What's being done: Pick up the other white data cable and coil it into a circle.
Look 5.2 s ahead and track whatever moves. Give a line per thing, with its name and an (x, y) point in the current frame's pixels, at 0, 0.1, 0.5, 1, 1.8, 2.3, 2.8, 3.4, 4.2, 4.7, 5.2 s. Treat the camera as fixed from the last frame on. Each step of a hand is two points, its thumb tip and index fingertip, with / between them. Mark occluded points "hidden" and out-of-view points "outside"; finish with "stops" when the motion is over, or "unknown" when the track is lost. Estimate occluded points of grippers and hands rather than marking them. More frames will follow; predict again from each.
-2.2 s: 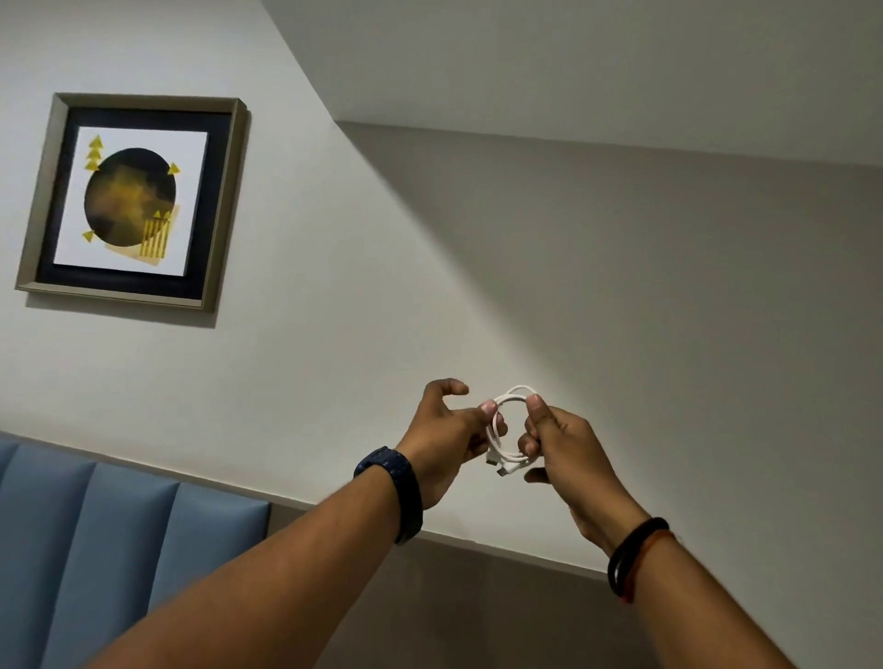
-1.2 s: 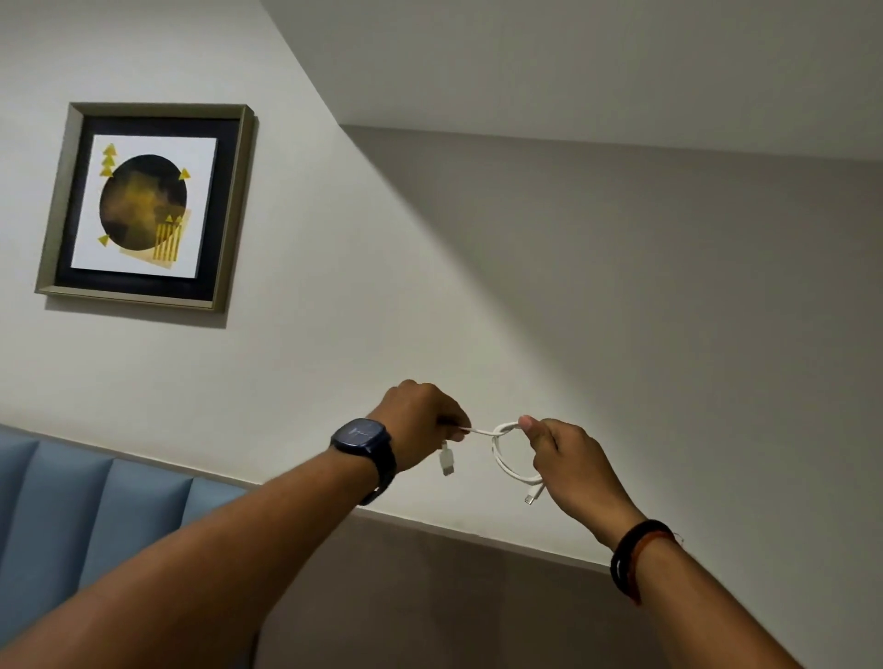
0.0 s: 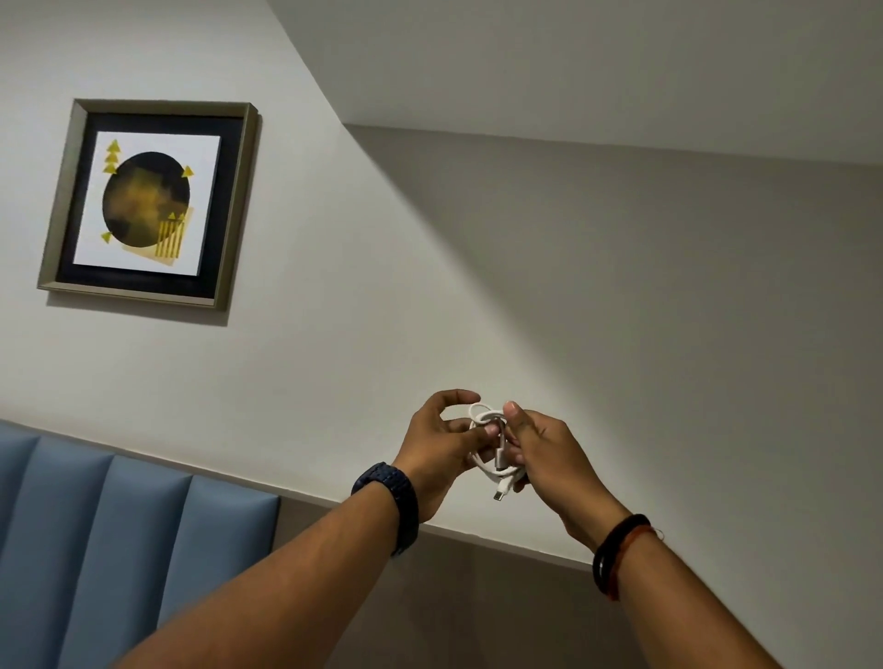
coiled white data cable: (495, 446) (494, 449) (495, 460) (500, 473) (506, 485) (494, 468) (506, 474) (514, 472) (509, 445) (496, 461) (498, 457)
left hand: (496, 428)/(482, 399) (494, 431)/(484, 407) (494, 446)/(478, 418) (501, 453)/(486, 410) (447, 467)/(457, 462) (463, 435)/(475, 427) (510, 472)/(487, 434) (449, 457)/(455, 442) (492, 450)/(475, 441) (465, 450)/(459, 445) (490, 431)/(478, 455)
right hand: (508, 400)/(486, 433) (504, 402)/(483, 437) (506, 419)/(491, 451) (509, 434)/(502, 461) (520, 448)/(521, 487) (509, 428)/(504, 465) (519, 433)/(510, 468) (533, 434)/(527, 476) (535, 410)/(518, 446) (518, 424)/(513, 466) (520, 421)/(485, 444)

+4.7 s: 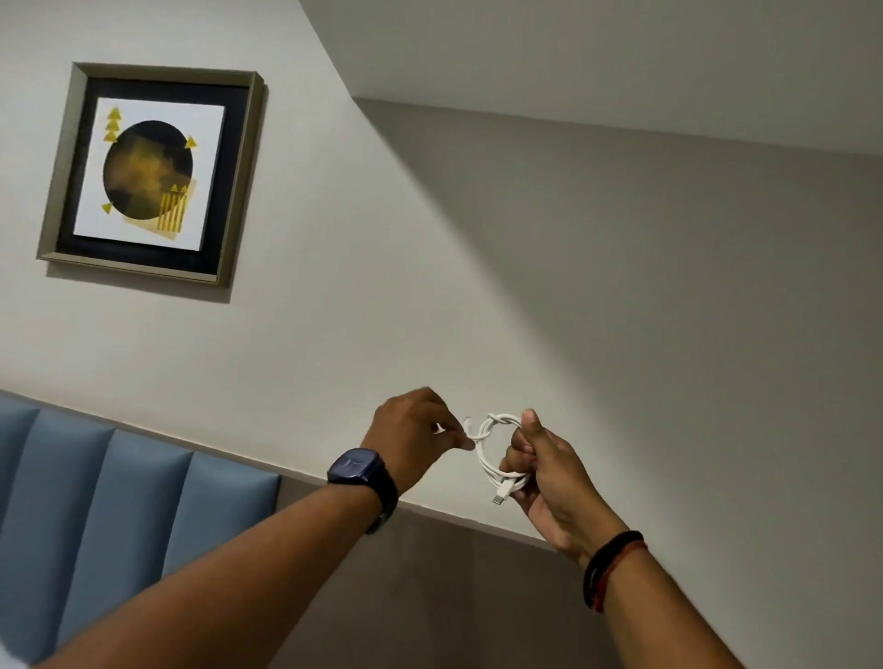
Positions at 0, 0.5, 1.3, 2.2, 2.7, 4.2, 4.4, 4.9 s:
coiled white data cable: (502, 448) (504, 444) (508, 460) (498, 464) (506, 471) (480, 461) (485, 462) (512, 471)
left hand: (471, 436)/(464, 431) (497, 418)/(484, 441) (494, 440)/(488, 447) (475, 437)/(469, 453) (484, 447)/(482, 463) (458, 439)/(454, 457) (457, 439)/(466, 459) (489, 450)/(486, 473)
right hand: (526, 412)/(520, 454) (528, 408)/(492, 430) (513, 456)/(514, 446) (497, 472)/(502, 470) (511, 480)/(515, 472) (495, 502)/(500, 472) (507, 500)/(505, 484) (517, 492)/(518, 478)

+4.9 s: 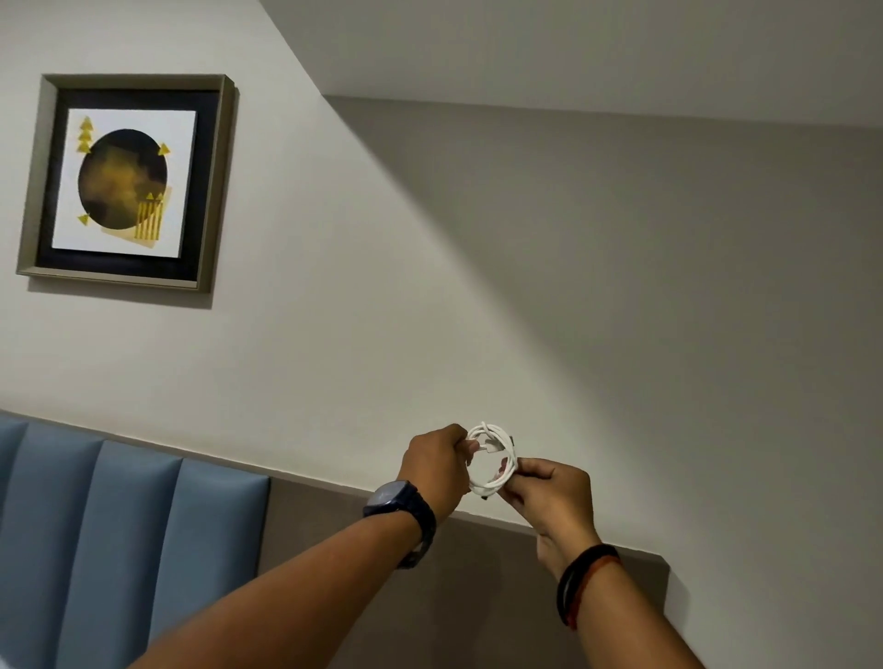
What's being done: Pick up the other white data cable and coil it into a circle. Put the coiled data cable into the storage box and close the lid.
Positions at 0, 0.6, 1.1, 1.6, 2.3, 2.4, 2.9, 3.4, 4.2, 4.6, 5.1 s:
coiled white data cable: (490, 459) (490, 463) (498, 468) (499, 476) (473, 500) (474, 512) outside outside outside outside outside
left hand: (467, 439)/(464, 462) (467, 448)/(465, 461) (473, 456)/(470, 472) (479, 468)/(470, 482) (456, 477)/(444, 502) (455, 491)/(444, 513) outside outside outside outside outside
right hand: (497, 479)/(496, 465) (497, 463)/(499, 459) (505, 459)/(508, 448) (510, 465)/(520, 446) (492, 537)/(487, 492) (497, 552)/(489, 511) outside outside outside outside outside

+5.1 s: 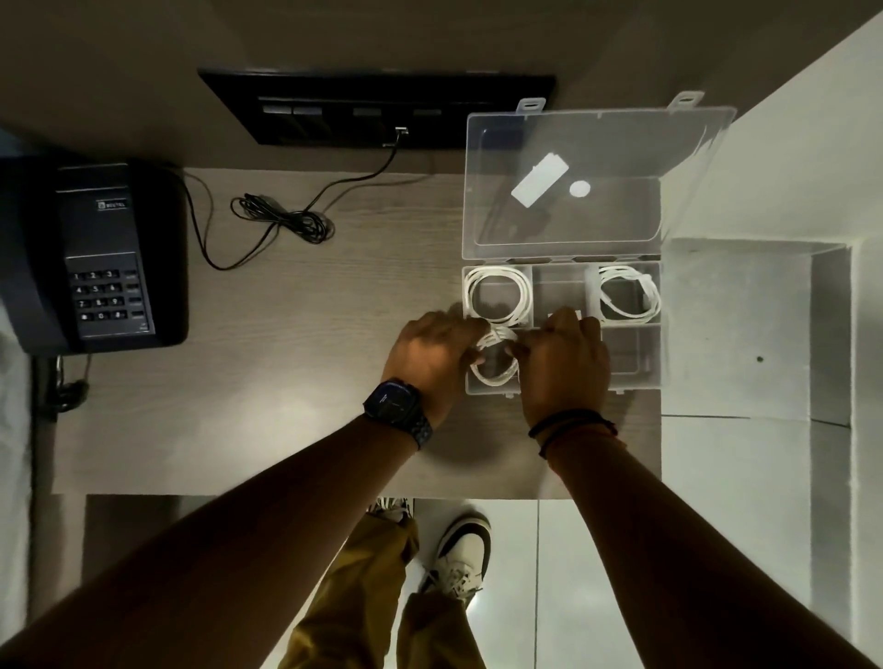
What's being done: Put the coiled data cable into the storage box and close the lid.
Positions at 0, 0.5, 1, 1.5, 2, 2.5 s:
clear plastic storage box with lid: (563, 323) (563, 323) (563, 323) (569, 311) (535, 315) (534, 303)
left hand: (472, 353)/(482, 330) (481, 362)/(488, 345) (503, 303)/(472, 264) (552, 176)/(486, 152) (497, 407)/(494, 331) (487, 364)/(502, 311)
right hand: (519, 341)/(527, 341) (527, 352)/(535, 354) (598, 258)/(622, 246) (723, 160)/(762, 161) (566, 419)/(591, 352) (595, 372)/(609, 346)

